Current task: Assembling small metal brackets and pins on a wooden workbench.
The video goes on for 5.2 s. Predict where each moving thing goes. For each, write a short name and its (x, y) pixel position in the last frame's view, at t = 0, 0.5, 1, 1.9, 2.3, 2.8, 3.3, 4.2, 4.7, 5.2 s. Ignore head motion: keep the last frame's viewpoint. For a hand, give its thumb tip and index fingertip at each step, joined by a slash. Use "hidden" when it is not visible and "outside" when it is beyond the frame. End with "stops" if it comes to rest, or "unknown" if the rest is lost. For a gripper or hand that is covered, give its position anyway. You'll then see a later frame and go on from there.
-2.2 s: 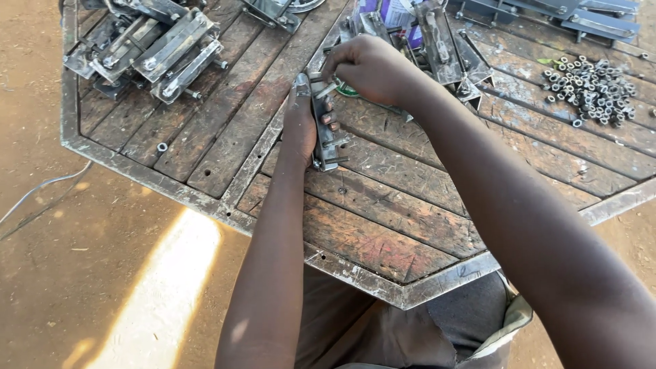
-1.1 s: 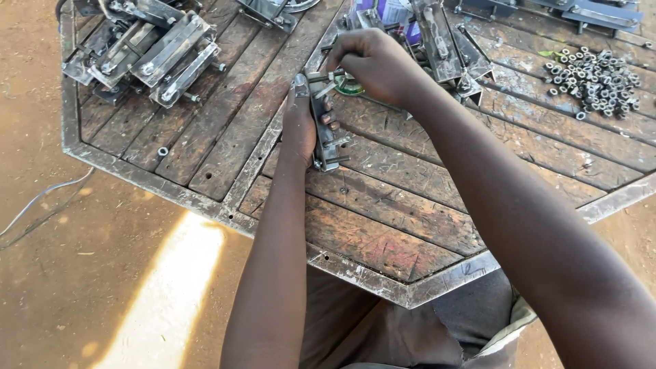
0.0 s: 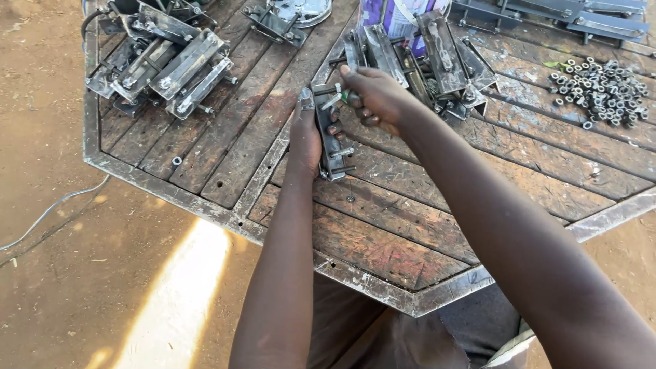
steel angle bracket with four studs: (328, 134) (326, 134) (327, 133) (319, 126) (324, 123) (324, 127) (320, 110) (314, 79) stops
steel angle bracket with four studs: (189, 65) (189, 65) (189, 65) (189, 65) (189, 65) (189, 65) (189, 65) (197, 29) (317, 94) (348, 124)
left hand: (313, 98)/(320, 86) (304, 93)/(324, 93) (308, 91)/(325, 94) (295, 89)/(315, 95) (309, 79)/(318, 75) (302, 83)/(312, 92) outside/(319, 9) (212, 50)/(181, 37) (328, 83)/(320, 83) (327, 96)/(350, 111)
right hand: (340, 72)/(341, 92) (335, 90)/(337, 94) (334, 84)/(336, 86) (497, 77)/(518, 98) (587, 80)/(582, 74) (545, 50)/(546, 49) (393, 127)/(389, 110) (374, 162)/(365, 157) (377, 125)/(373, 103) (380, 123)/(380, 110)

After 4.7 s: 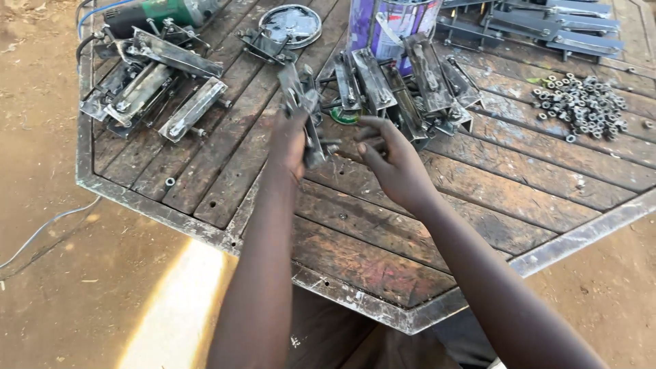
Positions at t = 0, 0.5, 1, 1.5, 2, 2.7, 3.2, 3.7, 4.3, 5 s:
steel angle bracket with four studs: (305, 115) (337, 143) stops
left hand: (315, 105)/(308, 105) (315, 117)/(338, 130) (321, 120)/(315, 125) (331, 134)/(321, 121) (331, 121)/(325, 121) (325, 128)/(333, 122) (323, 129)/(333, 122) (323, 129)/(338, 125) (331, 118)/(351, 132) (334, 123)/(344, 132)
right hand: (363, 145)/(359, 123) (366, 142)/(366, 129) (377, 122)/(367, 103) (377, 123)/(358, 102) (383, 117)/(362, 112) (365, 117)/(369, 109) (365, 122)/(368, 120) (370, 126)/(368, 111) (373, 97)/(372, 107) (362, 116)/(352, 113)

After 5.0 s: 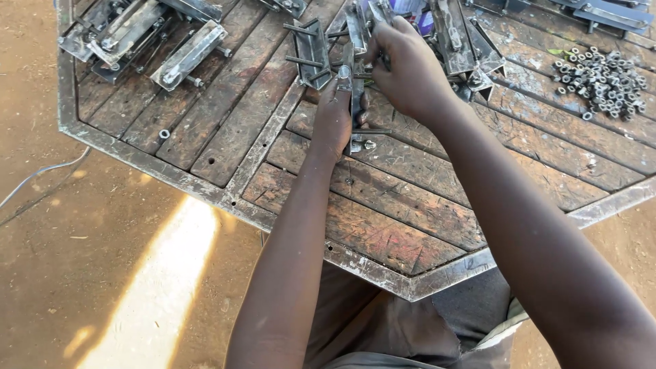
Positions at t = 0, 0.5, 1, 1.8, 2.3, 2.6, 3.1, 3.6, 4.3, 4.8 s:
steel angle bracket with four studs: (354, 99) (350, 95) (346, 94) (349, 93) (349, 93) (348, 94) (348, 93) (349, 93) (328, 93) (328, 95)
small hex nut: (369, 145) (368, 142) (363, 140) (367, 140) (366, 139) (365, 141) (366, 140) (365, 140) (351, 119) (351, 118)
left hand: (350, 77)/(360, 88) (350, 82)/(358, 78) (344, 75)/(355, 75) (349, 75)/(357, 76) (348, 75)/(358, 71) (348, 80)/(356, 71) (351, 77)/(357, 71) (349, 76)/(358, 75) (311, 73)/(336, 77) (305, 71)/(334, 79)
right hand: (383, 70)/(374, 65) (364, 42)/(379, 57) (359, 52)/(376, 59) (377, 58)/(357, 50) (360, 43)/(380, 47) (354, 46)/(376, 37) (362, 46)/(378, 50) (374, 59)/(375, 47) (362, 127)/(377, 98) (374, 120)/(390, 105)

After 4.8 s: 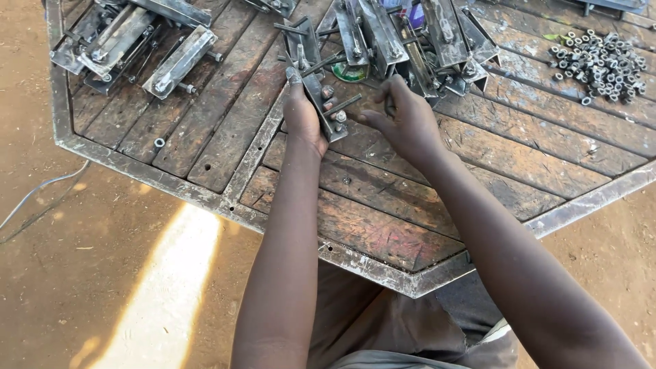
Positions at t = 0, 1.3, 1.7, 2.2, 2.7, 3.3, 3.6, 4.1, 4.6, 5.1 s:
steel angle bracket with four studs: (316, 94) (320, 96) (322, 97) (325, 95) (330, 99) (339, 110) (334, 110) (339, 108) (333, 105) (334, 105)
small hex nut: (340, 116) (356, 114) (359, 113) (361, 119) (363, 125) hidden hidden hidden (364, 129) hidden
left hand: (291, 71)/(321, 78) (299, 73)/(312, 78) (301, 73)/(313, 81) (310, 73)/(317, 80) (312, 76)/(306, 72) (318, 87)/(321, 76) (316, 88)/(323, 80) (317, 80)/(314, 64) (313, 79)/(330, 85) (316, 80)/(332, 82)
right hand: (364, 117)/(379, 101) (364, 118)/(374, 118) (364, 127)/(368, 110) (359, 118)/(366, 111) (364, 130)/(364, 122) (366, 129)/(376, 127) (352, 119)/(368, 127) (373, 142)/(364, 129) (355, 135)/(374, 134) (357, 131)/(368, 138)

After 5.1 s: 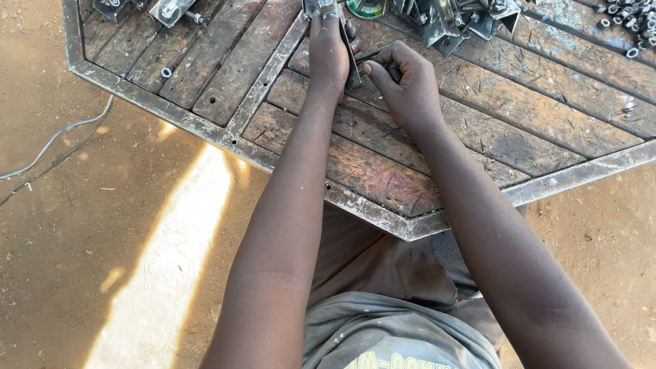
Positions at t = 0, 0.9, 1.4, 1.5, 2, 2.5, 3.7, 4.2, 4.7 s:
steel angle bracket with four studs: (345, 39) (344, 39) (344, 40) (345, 39) (346, 39) (345, 37) (342, 29) stops
right hand: (365, 64)/(376, 73) (369, 65)/(372, 63) (382, 83)/(368, 61) (368, 72)/(379, 57) (378, 76)/(372, 68) (367, 70)/(380, 57) (373, 69)/(377, 70) (378, 78)/(379, 66) (381, 76)/(380, 56)

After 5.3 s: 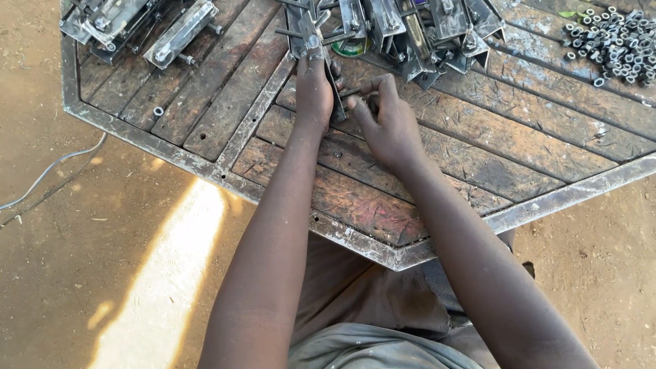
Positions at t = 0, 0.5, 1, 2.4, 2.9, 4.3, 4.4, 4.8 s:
steel angle bracket with four studs: (327, 69) (326, 70) outside outside stops
paint-smeared steel bracket with studs: (182, 34) (182, 34) (182, 34) (197, 14) (295, 39) (335, 58) stops
small hex nut: (370, 100) (376, 98) (415, 67) hidden hidden hidden hidden hidden
left hand: (312, 44)/(331, 56) (311, 46)/(329, 55) outside (210, 42)/(162, 10) (314, 14)/(289, 26) (339, 34)/(311, 43) stops
right hand: (350, 98)/(366, 95) (382, 99)/(378, 94) (415, 66)/(408, 70) (430, 85)/(420, 80) (384, 83)/(381, 75) (393, 84)/(379, 76) (381, 88)/(370, 57) (377, 74)/(387, 93)

